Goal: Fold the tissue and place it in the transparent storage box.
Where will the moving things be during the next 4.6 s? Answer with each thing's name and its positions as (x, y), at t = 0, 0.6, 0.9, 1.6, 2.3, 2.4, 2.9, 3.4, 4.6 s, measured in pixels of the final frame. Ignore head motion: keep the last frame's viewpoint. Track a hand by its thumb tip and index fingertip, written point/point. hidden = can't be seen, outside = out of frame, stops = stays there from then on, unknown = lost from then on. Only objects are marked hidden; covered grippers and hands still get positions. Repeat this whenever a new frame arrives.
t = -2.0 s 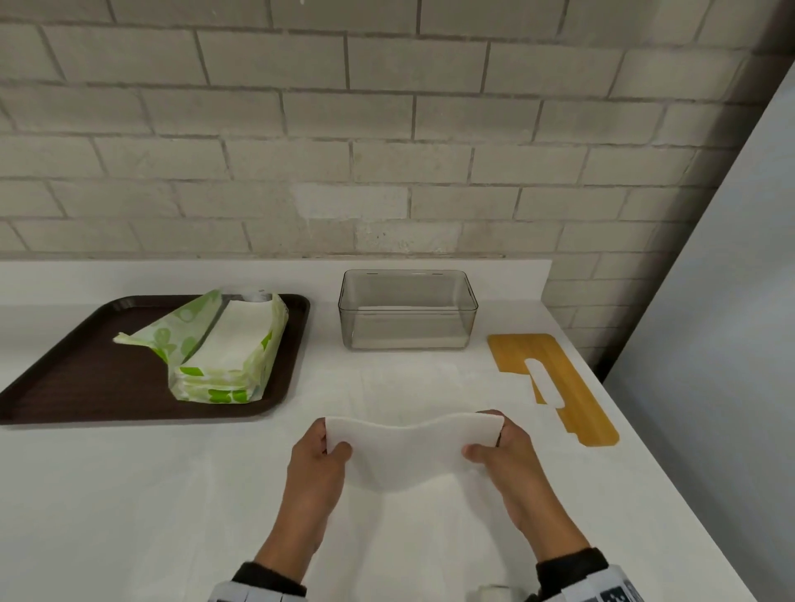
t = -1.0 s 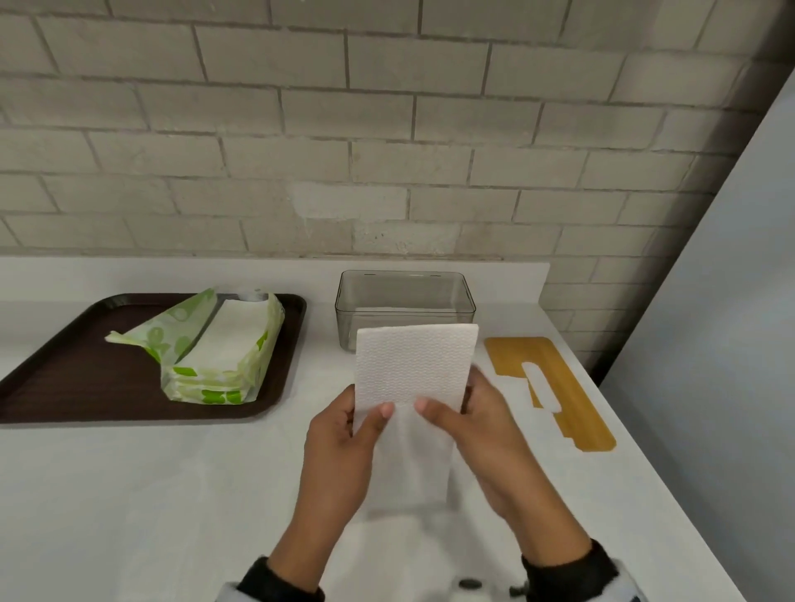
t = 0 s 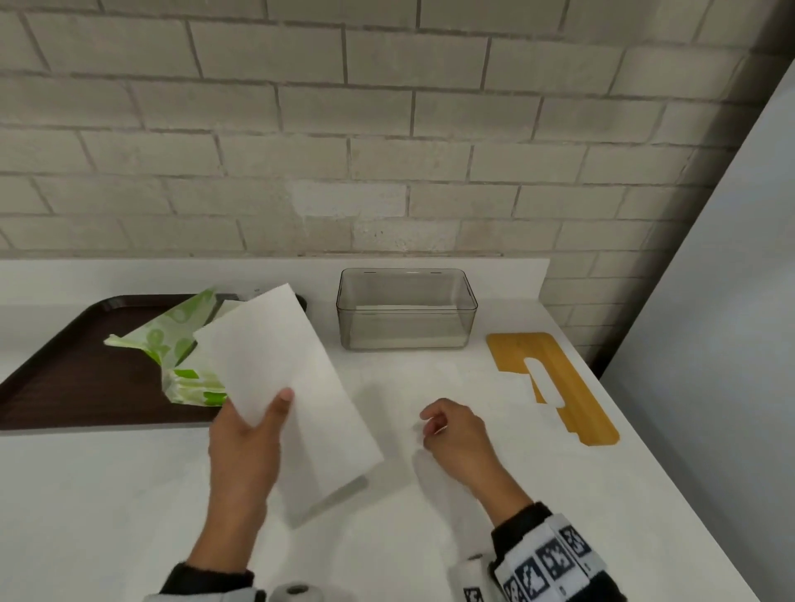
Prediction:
stack of folded white tissues: (292, 395) (298, 485) (341, 470) (359, 470) (254, 519) (261, 513) (349, 421) (418, 459) (391, 431)
folded white tissue: hidden (406, 462) (460, 356) hidden hidden hidden hidden hidden hidden
folded white tissue: hidden hidden hidden hidden (339, 432) (365, 424) (393, 475) hidden hidden
left hand: (286, 386)/(268, 367) (293, 452)/(287, 440) (327, 446)/(336, 438) (334, 449)/(343, 432) (224, 495)/(233, 473) (230, 488)/(238, 467) (321, 396)/(344, 403) (384, 427)/(393, 414) (379, 414)/(354, 379)
right hand: (430, 433)/(416, 419) (410, 407)/(428, 417) (510, 333)/(483, 307) (389, 399)/(387, 406) (346, 410)/(362, 412) (374, 386)/(379, 386) (407, 375)/(407, 398) (451, 399)/(450, 406) (442, 483)/(435, 457)

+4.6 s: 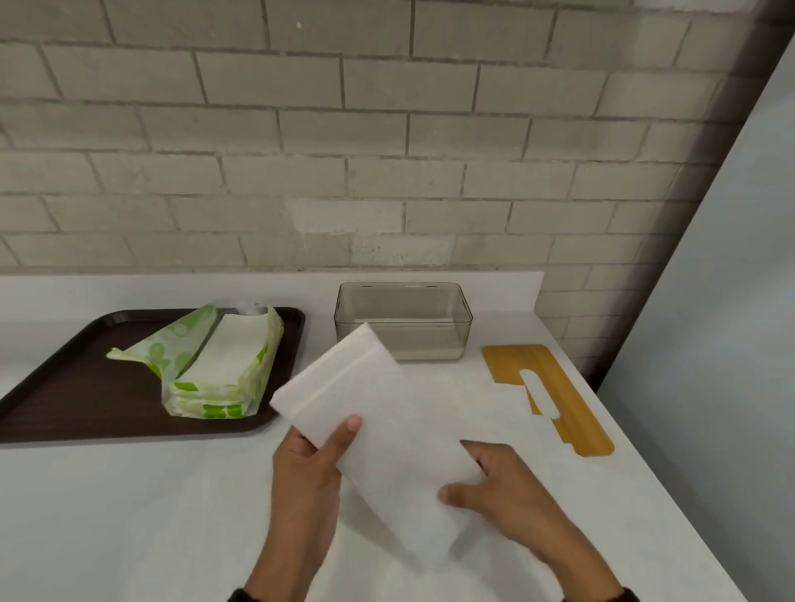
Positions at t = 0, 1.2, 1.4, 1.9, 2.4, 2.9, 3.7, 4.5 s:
stack of folded white tissues: (385, 441) (417, 454) (420, 458) (432, 430) (423, 421) (432, 421) (436, 407) (601, 414)
left hand: (372, 422)/(349, 390) (349, 462)/(358, 429) (358, 452)/(358, 437) (416, 414)/(415, 390) (406, 426)/(401, 395) (410, 433)/(414, 405) (414, 427)/(421, 409) (436, 443)/(407, 440)
right hand: (437, 493)/(429, 467) (469, 460)/(471, 428) (466, 453)/(470, 427) (445, 385)/(456, 341) (433, 422)/(439, 391) (431, 431)/(430, 408) (434, 426)/(443, 404) (587, 423)/(597, 403)

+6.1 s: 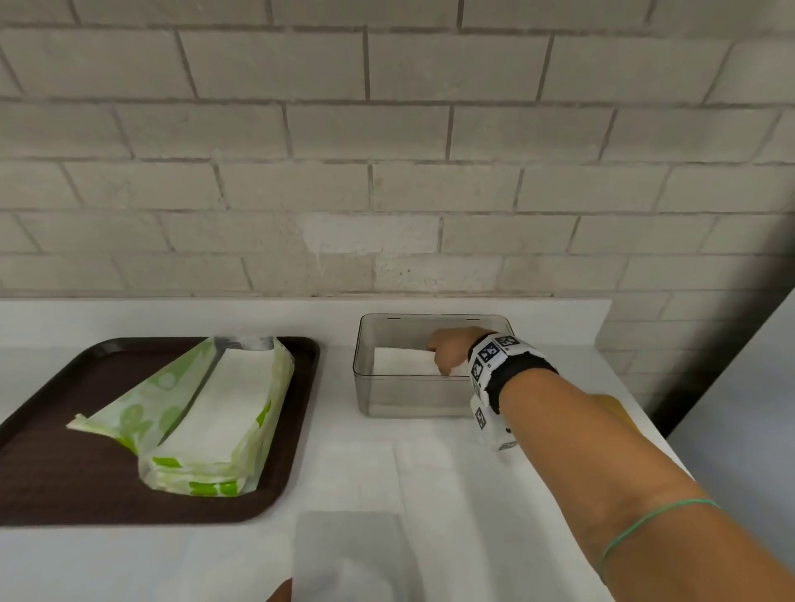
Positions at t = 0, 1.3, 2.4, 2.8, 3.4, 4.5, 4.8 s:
folded white tissue: hidden hidden (585, 580) (623, 591) outside hidden hidden

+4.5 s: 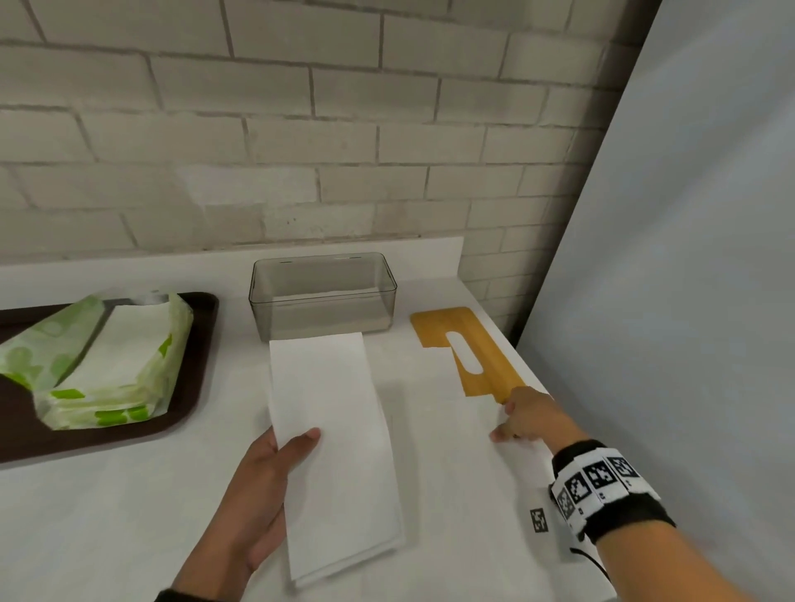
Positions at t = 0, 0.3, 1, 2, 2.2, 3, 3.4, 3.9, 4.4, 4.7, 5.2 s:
stack of folded white tissues: (335, 453) (326, 457) (324, 451) (314, 369) (323, 385) (330, 425) (331, 422) (336, 428) (319, 356) (332, 406) (338, 403)
folded white tissue: (478, 472) (475, 471) (412, 373) hidden hidden hidden hidden hidden hidden hidden hidden
left hand: (319, 431)/(334, 418) (312, 433)/(326, 419) (305, 422)/(320, 411) (289, 376)/(280, 347) (309, 393)/(291, 362) (249, 442)/(257, 414) (242, 441)/(257, 412) (315, 455)/(316, 419) (299, 387)/(292, 361) (305, 426)/(299, 383) (321, 428)/(320, 400)
right hand: (487, 439)/(506, 413) (481, 437)/(500, 415) (439, 332)/(410, 317) (334, 356)/(332, 335) (314, 393)/(345, 341) (402, 403)/(395, 388) (395, 409)/(396, 385) (364, 354)/(371, 354) (338, 372)/(335, 349) (339, 401)/(344, 372) (343, 411)/(347, 384)

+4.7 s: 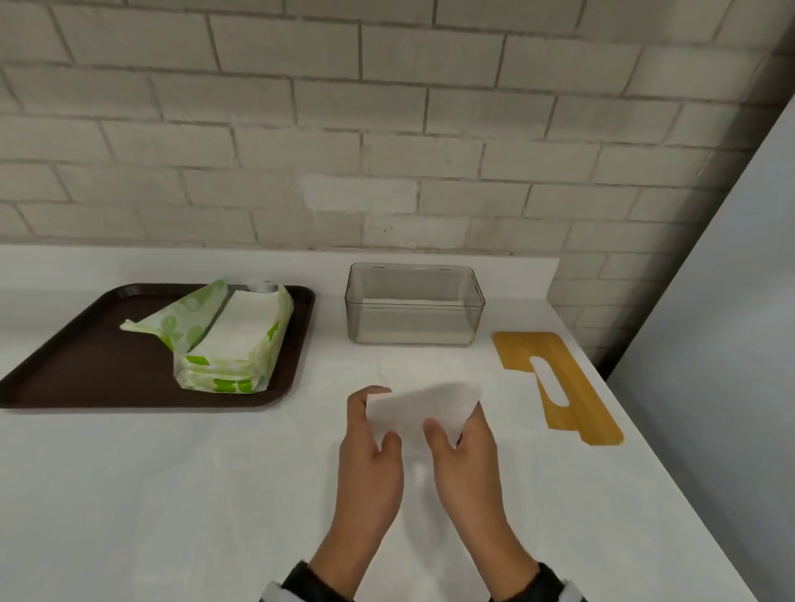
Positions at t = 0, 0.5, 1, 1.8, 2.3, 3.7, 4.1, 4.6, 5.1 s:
stack of folded white tissues: (420, 412) (426, 410) (405, 387) (406, 437) (380, 425) (393, 427) (416, 439) (411, 436) (441, 410)
folded white tissue: hidden hidden hidden (595, 510) (466, 444) hidden hidden hidden hidden
left hand: (392, 426)/(393, 385) (406, 431)/(411, 404) (389, 370)/(380, 348) (394, 406)/(396, 391) (382, 395)/(390, 368) (344, 389)/(330, 371) (342, 431)/(353, 409) (341, 434)/(347, 415) (423, 409)/(424, 381)
right hand: (426, 409)/(435, 381) (428, 420)/(438, 394) (494, 475)/(481, 454) (589, 473)/(607, 461) (488, 313)/(482, 322) (441, 474)/(433, 448) (476, 430)/(475, 408) (473, 444)/(470, 422) (447, 357)/(460, 329)

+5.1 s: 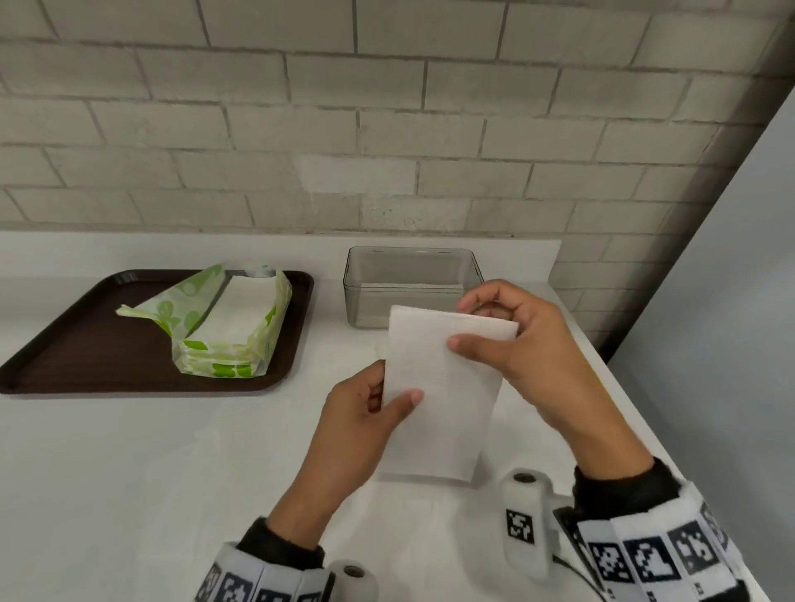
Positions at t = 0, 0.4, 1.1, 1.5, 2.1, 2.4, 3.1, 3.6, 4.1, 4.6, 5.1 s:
stack of folded white tissues: (439, 391) (418, 355) (415, 368) (386, 374) (375, 411) (365, 393) (377, 388) (392, 381) (396, 381) (399, 401) (410, 401)
folded white tissue: hidden hidden hidden (535, 496) (504, 467) (429, 428) hidden hidden hidden hidden hidden
left hand: (420, 390)/(422, 363) (391, 351)/(400, 332) (393, 382)/(390, 368) (368, 360)/(368, 341) (354, 376)/(358, 350) (389, 383)/(385, 340) (357, 384)/(348, 351) (382, 385)/(374, 357) (321, 388)/(315, 361) (326, 412)/(335, 391) (371, 467)/(374, 425)
right hand: (444, 337)/(458, 309) (439, 348)/(447, 322) (421, 407)/(433, 372) (535, 443)/(546, 424) (504, 406)/(522, 401) (454, 302)/(449, 316) (399, 380)/(390, 360) (399, 423)/(400, 383) (476, 379)/(472, 365) (463, 408)/(459, 386) (448, 353)/(462, 322)

